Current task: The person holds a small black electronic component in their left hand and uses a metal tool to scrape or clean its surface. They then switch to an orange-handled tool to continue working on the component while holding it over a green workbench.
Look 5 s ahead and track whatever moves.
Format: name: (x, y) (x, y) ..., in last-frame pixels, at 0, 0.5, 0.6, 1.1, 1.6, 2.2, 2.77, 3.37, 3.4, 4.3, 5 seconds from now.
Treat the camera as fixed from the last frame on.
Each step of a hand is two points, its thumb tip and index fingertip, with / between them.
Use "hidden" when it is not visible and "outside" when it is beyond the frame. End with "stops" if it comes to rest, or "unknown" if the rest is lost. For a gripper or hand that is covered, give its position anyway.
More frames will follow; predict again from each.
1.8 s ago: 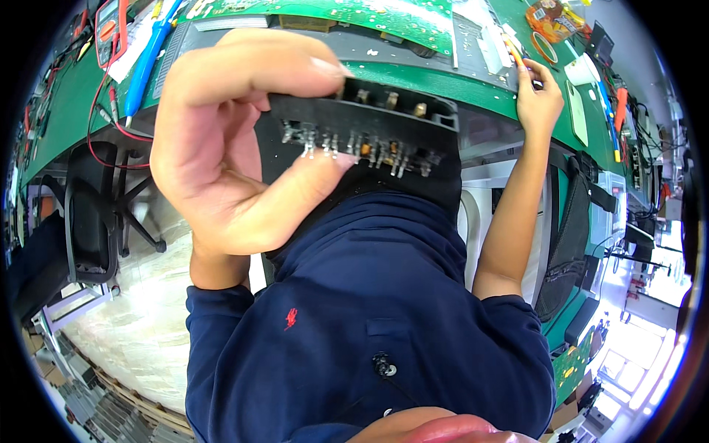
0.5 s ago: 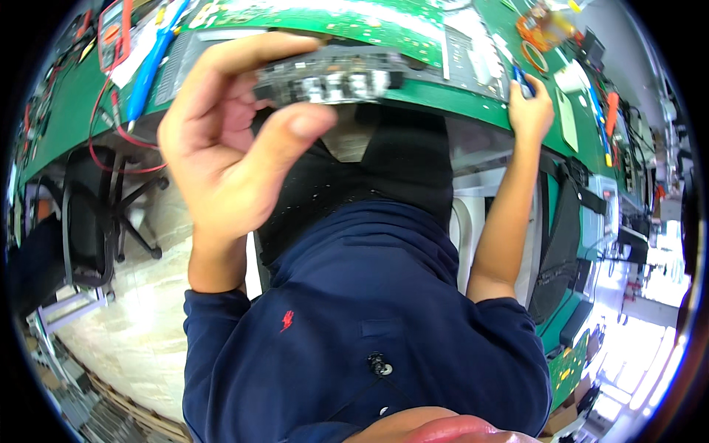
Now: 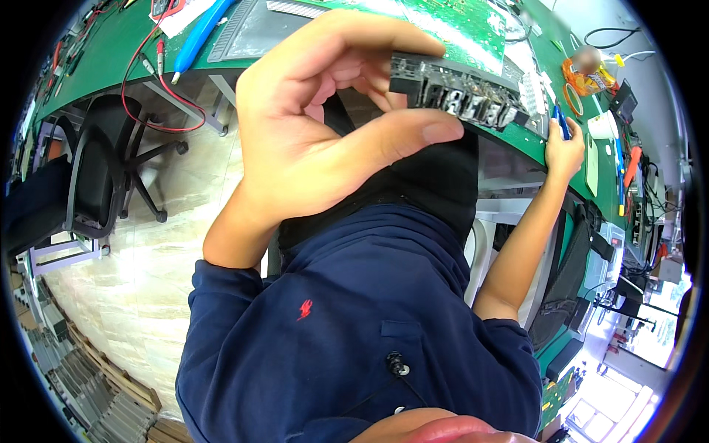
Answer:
black electronic connector component: (456, 91) (449, 97) (442, 88) (441, 82) (459, 92) (458, 89) (457, 86) (453, 91) stops
silver metal craft knife: (509, 84) (509, 84) (509, 84) (509, 84) hidden hidden (622, 138) (557, 170) (557, 170) (559, 181) (556, 185)
left hand: (421, 134)/(419, 38) (410, 121)/(393, 36) (441, 124)/(406, 26) (437, 113)/(402, 25) (448, 120)/(438, 29) unknown
right hand: (554, 119)/(568, 121) (552, 119)/(569, 119) (556, 120)/(571, 120) (519, 110)/(527, 100) (496, 104)/(500, 97) (512, 100)/(517, 98) (638, 198)/(641, 178) (624, 249)/(635, 197) (625, 252)/(636, 199) (627, 280)/(641, 211) (616, 288)/(640, 209)

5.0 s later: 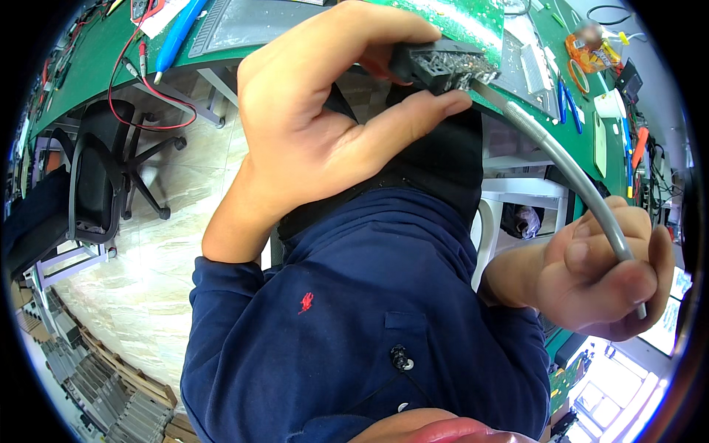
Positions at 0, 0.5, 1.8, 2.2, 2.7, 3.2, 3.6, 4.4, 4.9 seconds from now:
black electronic connector component: (444, 65) (445, 52) (436, 62) (439, 64) (434, 59) (435, 66) (443, 70) (444, 75) (454, 85)
silver metal craft knife: (578, 177) (553, 170) (524, 181) (528, 184) (516, 180) (530, 173) (541, 174) (543, 184) (562, 183)
left hand: (424, 93)/(439, 24) (454, 59)/outside (425, 81)/(412, 18) (440, 90)/(415, 11) (437, 87)/(408, 12) (437, 87)/(425, 24) (429, 88)/(422, 28) (443, 96)/(437, 37) (453, 108)/(450, 50)
right hand: (635, 295)/(664, 205) (573, 204)/(551, 116) (534, 220)/(540, 139) (541, 235)/(547, 147) (520, 211)/(535, 143) (546, 209)/(532, 130) (556, 198)/(537, 136) (550, 192)/(538, 137) (584, 189)/(553, 134)

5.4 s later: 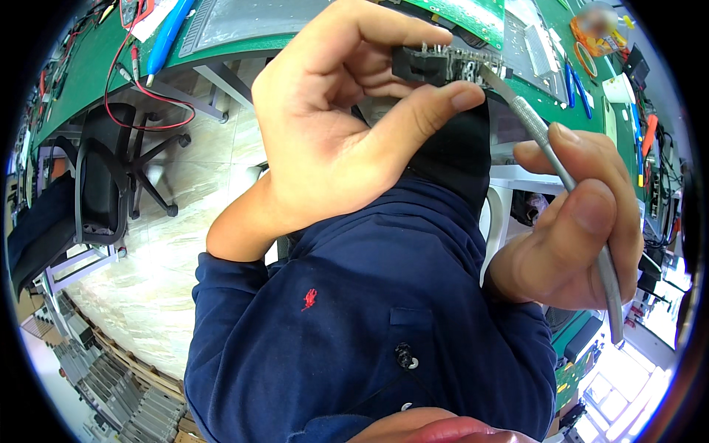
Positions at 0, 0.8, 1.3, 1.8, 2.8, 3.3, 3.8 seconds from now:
black electronic connector component: (451, 66) (465, 82) (435, 44) (459, 57) (455, 63) (457, 71) (459, 71)
silver metal craft knife: (571, 185) (592, 181) (637, 167) (573, 189) (551, 184) (566, 185) (574, 174)
left hand: (439, 91)/(424, 31) (450, 99)/(442, 50) (423, 54)/(416, 4) (452, 83)/(437, 14) (451, 92)/(434, 23) (459, 97)/(442, 26) (457, 96)/(443, 35)
right hand: (593, 191)/(562, 125) (633, 180)/(576, 124) (663, 184)/(637, 115) (592, 238)/(583, 147) (558, 198)/(556, 140) (575, 186)/(559, 130) (599, 178)/(565, 120)

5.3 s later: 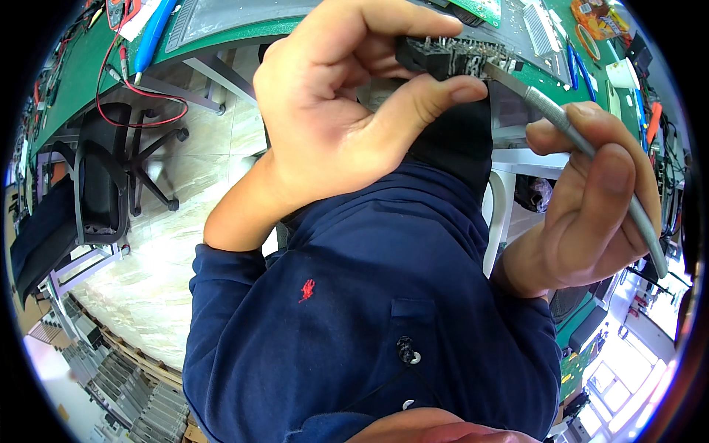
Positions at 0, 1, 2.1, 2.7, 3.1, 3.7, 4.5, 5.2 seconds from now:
black electronic connector component: (458, 59) (471, 60) (455, 48) (456, 38) (451, 28) (453, 48) (456, 56) (453, 56)
silver metal craft knife: (593, 155) (625, 181) (578, 57) (560, 53) stops
orange-handled pick tool: hidden (564, 26) (564, 26) (557, 22) (628, 55) (661, 177) (642, 182) (631, 194)
left hand: (440, 84)/(431, 20) (445, 82)/(435, 14) (442, 68)/(421, 11) (436, 64)/outside (440, 63)/outside (429, 77)/(421, 13) (431, 83)/(431, 18) (437, 88)/(433, 20)
right hand: (626, 163)/(576, 98) (660, 236)/(641, 139) (552, 57)/(554, 48) (556, 39)/(550, 24) (626, 65)/(631, 50) unknown

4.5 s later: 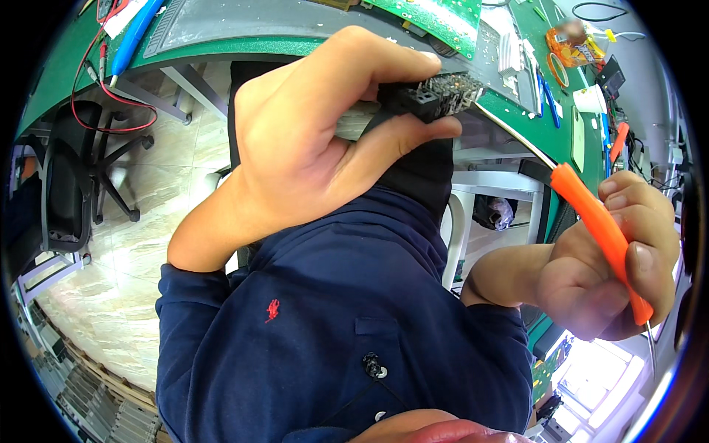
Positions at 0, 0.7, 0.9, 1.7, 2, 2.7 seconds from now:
orange-handled pick tool: (598, 221) (586, 233) (585, 233) (539, 250) (559, 234) (579, 238)
left hand: (402, 119)/(413, 58) (408, 123)/(415, 61) (408, 122)/(412, 60) (408, 130)/(410, 84) (416, 130)/(422, 80) (424, 127)/(418, 67)
right hand: (612, 306)/(635, 247) (592, 320)/(622, 263) (591, 319)/(624, 264) (538, 355)/(570, 278) (577, 312)/(601, 252) (588, 321)/(618, 268)

